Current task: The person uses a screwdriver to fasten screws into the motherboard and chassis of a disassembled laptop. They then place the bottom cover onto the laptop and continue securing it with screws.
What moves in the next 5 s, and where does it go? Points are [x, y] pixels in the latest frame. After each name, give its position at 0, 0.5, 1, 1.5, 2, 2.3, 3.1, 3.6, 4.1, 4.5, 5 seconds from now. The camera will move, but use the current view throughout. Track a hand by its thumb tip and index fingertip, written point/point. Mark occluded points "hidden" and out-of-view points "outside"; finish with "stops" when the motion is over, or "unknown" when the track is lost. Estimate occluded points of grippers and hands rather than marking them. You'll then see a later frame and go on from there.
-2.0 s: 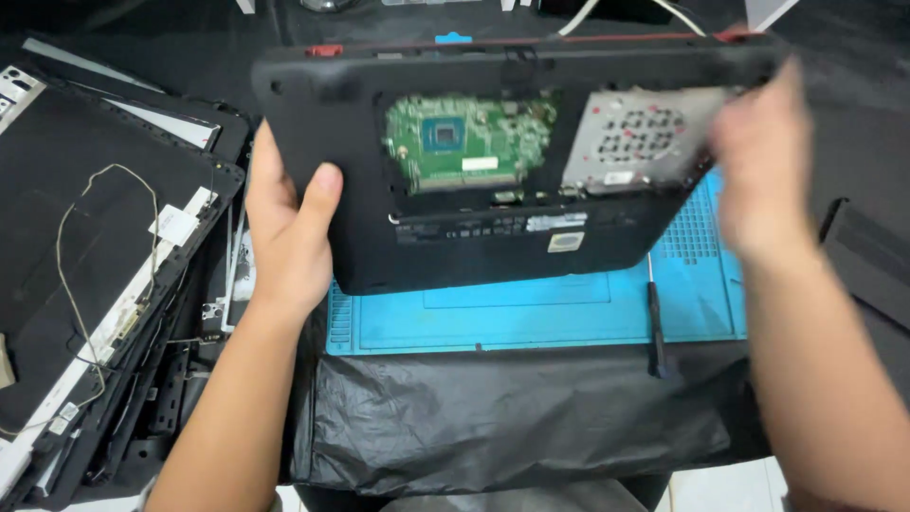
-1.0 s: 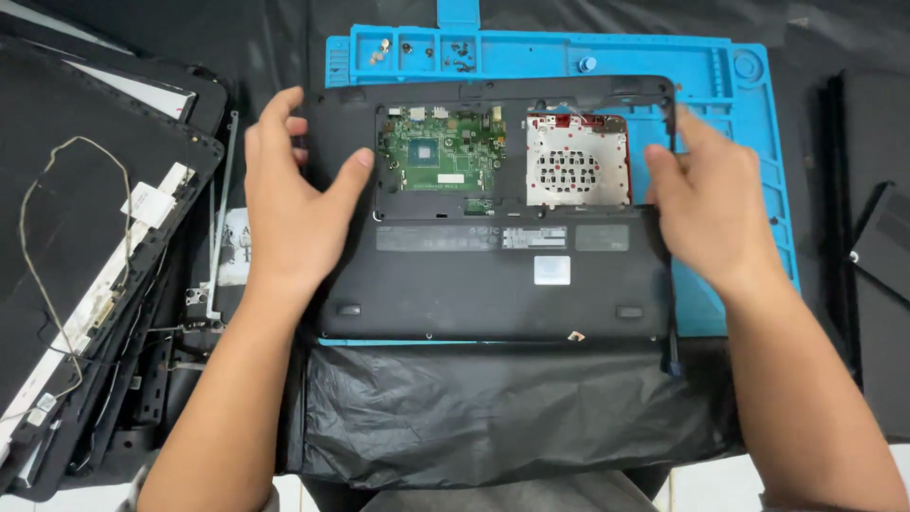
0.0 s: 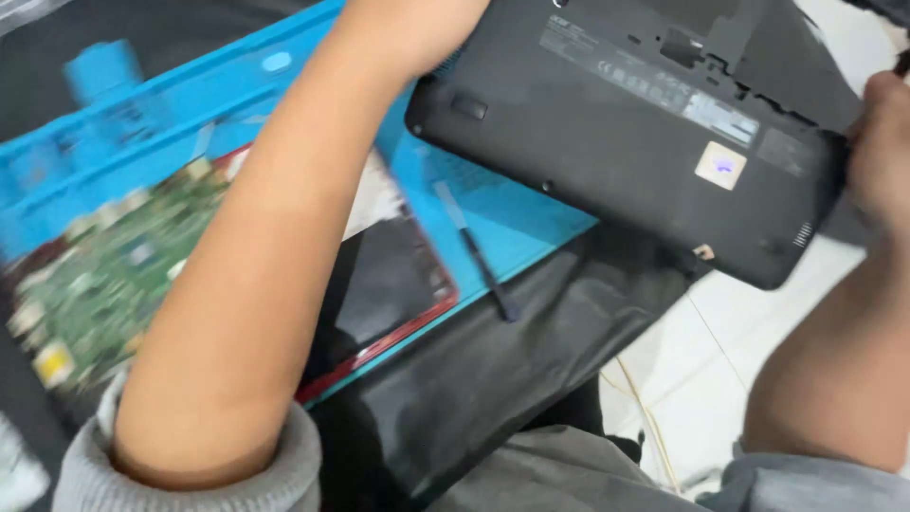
black laptop bottom cover: [665, 78] [661, 87] [654, 103] stops
thin black and white cable: [232, 124] [232, 124] [232, 124] [261, 91] [262, 87] [264, 87] [270, 80] [265, 82] [260, 97] [250, 95] hidden

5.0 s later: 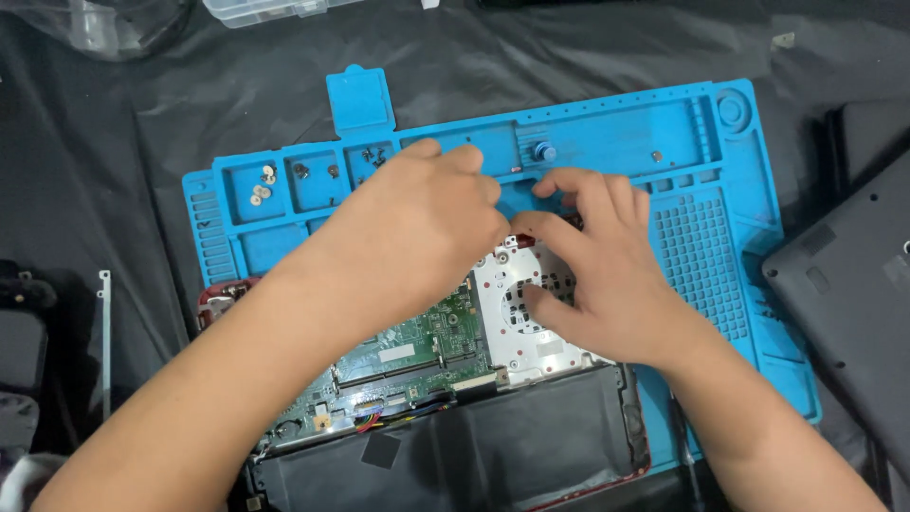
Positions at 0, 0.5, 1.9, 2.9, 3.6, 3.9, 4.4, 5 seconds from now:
thin black and white cable: hidden hidden [479, 248] [477, 245] [454, 247] [450, 254] [447, 248] [444, 240]
left hand: [467, 246]/[463, 244] [464, 247]/[459, 248] [465, 244]/[463, 246] [459, 245]/[442, 235] [433, 258]/[411, 252] [427, 266]/[414, 265] [407, 279]/[397, 278] [428, 249]/[408, 253]
right hand: [531, 299]/[517, 231] [513, 293]/[510, 232] [494, 289]/[495, 245] [482, 288]/[492, 237] [476, 309]/[472, 245] [471, 320]/[458, 247] [456, 336]/[456, 241] [466, 322]/[456, 255]

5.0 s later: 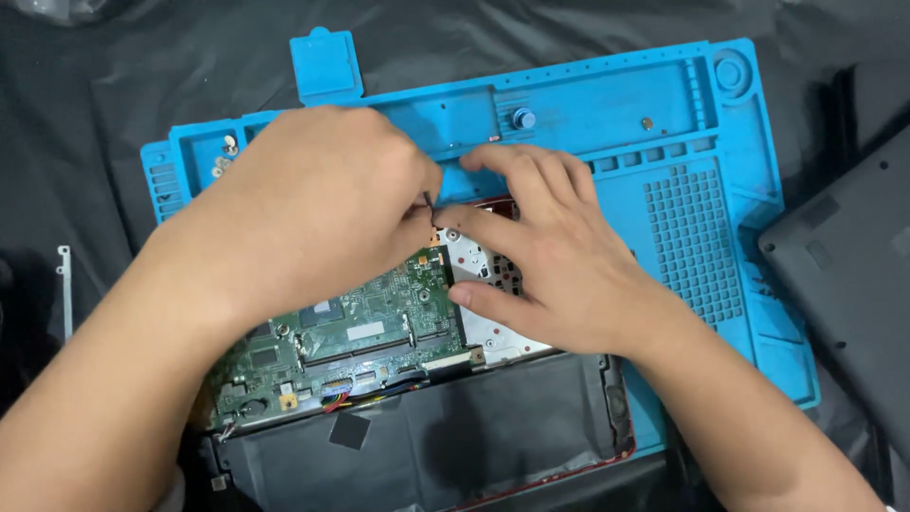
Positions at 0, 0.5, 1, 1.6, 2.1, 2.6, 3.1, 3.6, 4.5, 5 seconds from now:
thin black and white cable: [429, 206] [432, 209] [428, 202] [424, 207] [425, 206] [412, 199] [407, 214] [421, 226] [425, 221] [436, 228]
left hand: [415, 218]/[394, 223] [422, 231]/[409, 218] [412, 215]/[410, 205] [414, 214]/[389, 217] [421, 222]/[397, 215] [404, 221]/[402, 211] [392, 231]/[400, 221] [388, 233]/[398, 229] [410, 257]/[388, 215] [433, 240]/[386, 234]
right hand: [456, 296]/[445, 225] [454, 287]/[444, 222] [446, 295]/[437, 218] [451, 278]/[440, 217] [460, 270]/[439, 214] [457, 280]/[430, 215] [461, 279]/[426, 218] [437, 253]/[430, 212] [441, 221]/[445, 212] [438, 236]/[434, 229]

